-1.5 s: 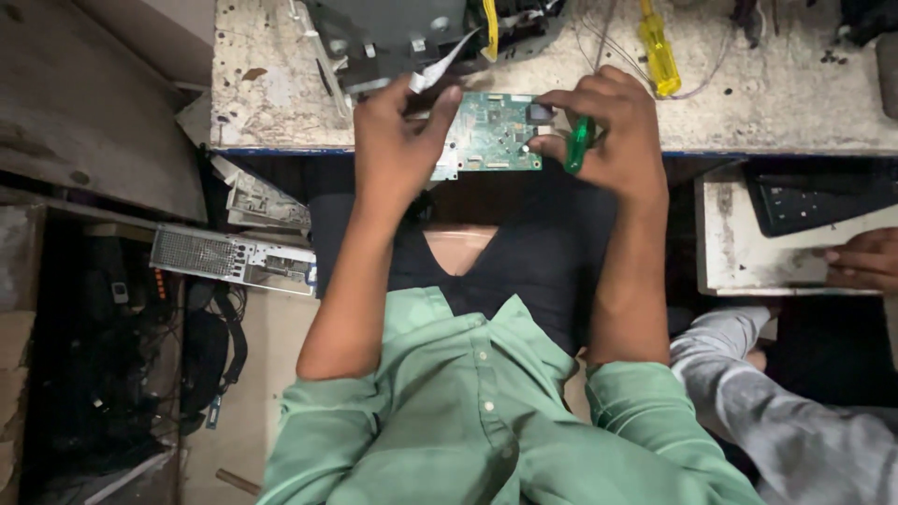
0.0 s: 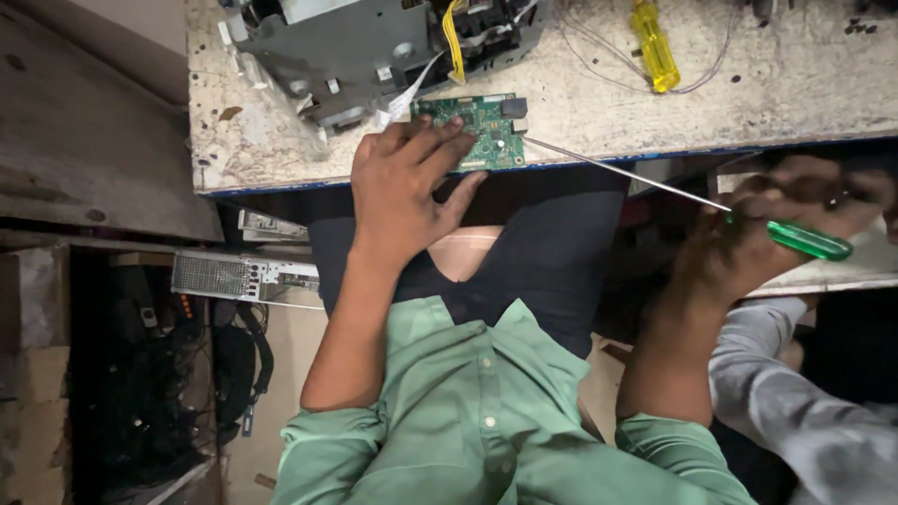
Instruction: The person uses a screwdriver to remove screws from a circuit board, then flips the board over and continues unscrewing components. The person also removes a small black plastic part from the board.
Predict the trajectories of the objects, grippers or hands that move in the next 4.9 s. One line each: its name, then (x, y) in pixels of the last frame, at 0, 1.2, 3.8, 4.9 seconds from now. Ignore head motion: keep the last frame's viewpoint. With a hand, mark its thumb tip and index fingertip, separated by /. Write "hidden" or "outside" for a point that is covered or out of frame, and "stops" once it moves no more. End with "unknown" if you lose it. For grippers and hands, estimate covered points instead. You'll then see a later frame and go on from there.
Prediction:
green circuit board: (470, 133) (479, 144) hidden (473, 156)
long green-handled screwdriver: (695, 198) (690, 162) hidden hidden
grey disassembled printer body: (379, 53) (379, 53) (379, 53) (394, 36)
left hand: (480, 176)/(471, 137) (484, 185)/(459, 102) (445, 184)/(452, 151) (450, 204)/(450, 169)
right hand: (820, 207)/(840, 194) outside/(821, 166) (291, 75)/outside (300, 91)/(250, 6)

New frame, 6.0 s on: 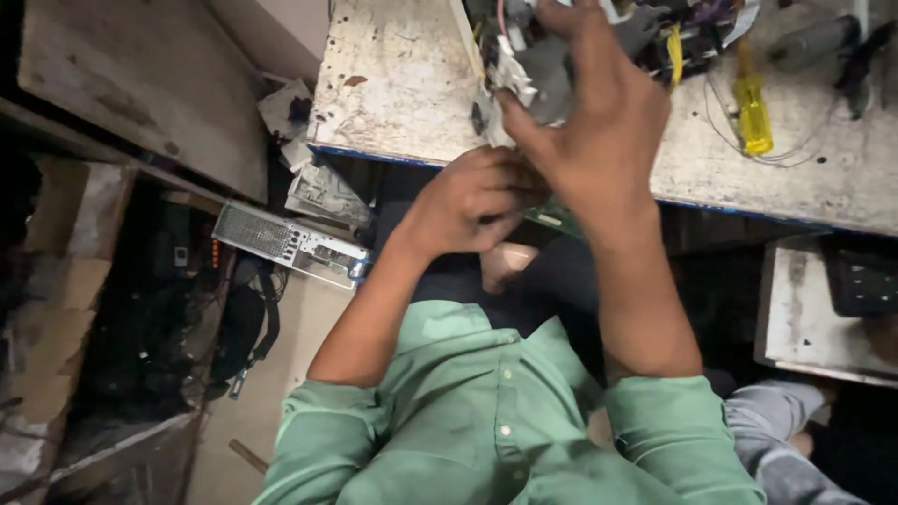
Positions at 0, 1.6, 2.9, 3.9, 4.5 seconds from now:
green circuit board: (550, 215) hidden (523, 118) (515, 111) (519, 109)
long green-handled screwdriver: hidden (801, 6) (750, 183) (688, 88) (543, 233)
grey disassembled printer body: (596, 49) outside (599, 2) stops
left hand: (514, 217)/(534, 201) (516, 5)/outside (504, 160)/(518, 86) (504, 150)/(508, 72) (510, 145)/(507, 74)
right hand: (508, 103)/(553, 22) outside outside (800, 117)/outside (502, 341)/(526, 332)

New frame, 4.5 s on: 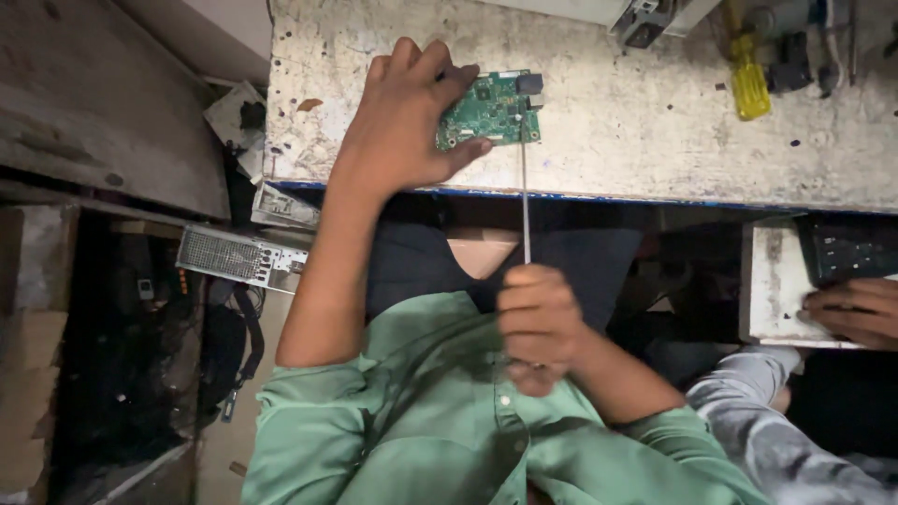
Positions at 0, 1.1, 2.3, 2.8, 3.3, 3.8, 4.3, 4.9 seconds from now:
long green-handled screwdriver: (528, 245) (503, 221) (458, 215) (529, 214) (507, 226) (487, 219) (501, 211) (542, 264)
left hand: (482, 148)/(471, 74) (479, 137)/(465, 55) stops
right hand: (498, 363)/(520, 348) (459, 319)/(483, 318) (385, 303)/(410, 301) (496, 321)/(510, 313) (471, 336)/(497, 329) (451, 330)/(472, 319) (475, 337)/(493, 328) (454, 304)/(484, 317)

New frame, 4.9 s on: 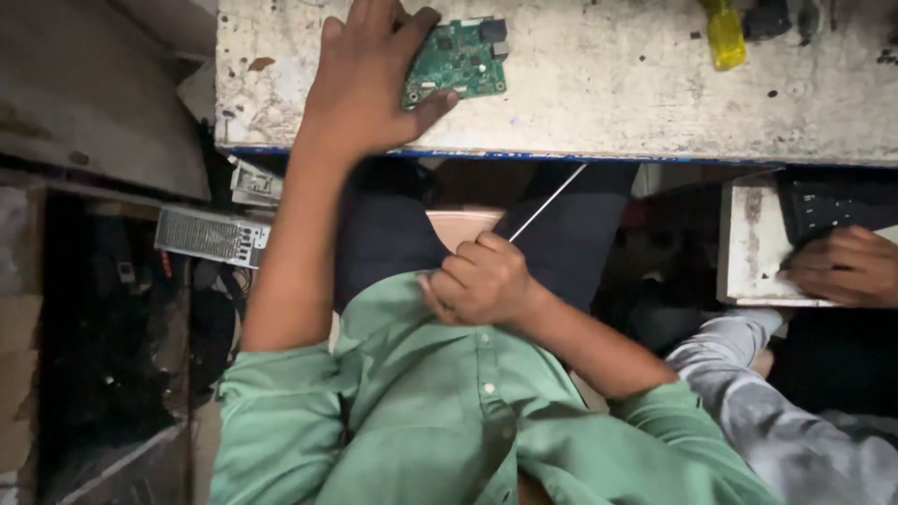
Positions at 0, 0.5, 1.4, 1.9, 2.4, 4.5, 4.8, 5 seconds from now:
long green-handled screwdriver: (519, 231) (674, 197) (642, 104) (574, 161) (646, 122) (587, 154) (588, 150) (588, 159)
right hand: (431, 275)/(462, 287) (791, 327)/(795, 289) (811, 171)/(788, 93) (743, 339)/(691, 262) (887, 185)/(786, 180) (635, 211)/(618, 180) (631, 206)/(619, 174) (621, 204)/(617, 176)

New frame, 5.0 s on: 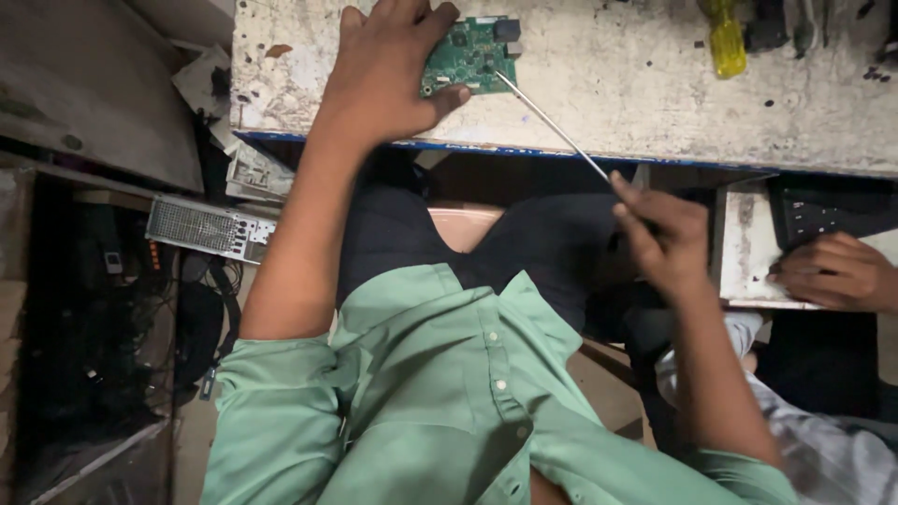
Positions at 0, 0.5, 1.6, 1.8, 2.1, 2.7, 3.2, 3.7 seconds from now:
long green-handled screwdriver: (589, 161) (575, 159) (581, 180) (576, 173) (574, 183) (565, 187) (555, 171) (557, 182)
right hand: (620, 206)/(617, 179) (604, 219)/(598, 183) (603, 235)/(593, 194) (600, 234)/(582, 185) (599, 249)/(585, 198) (588, 265)/(577, 206) (571, 231)/(574, 203) (572, 251)/(571, 199)

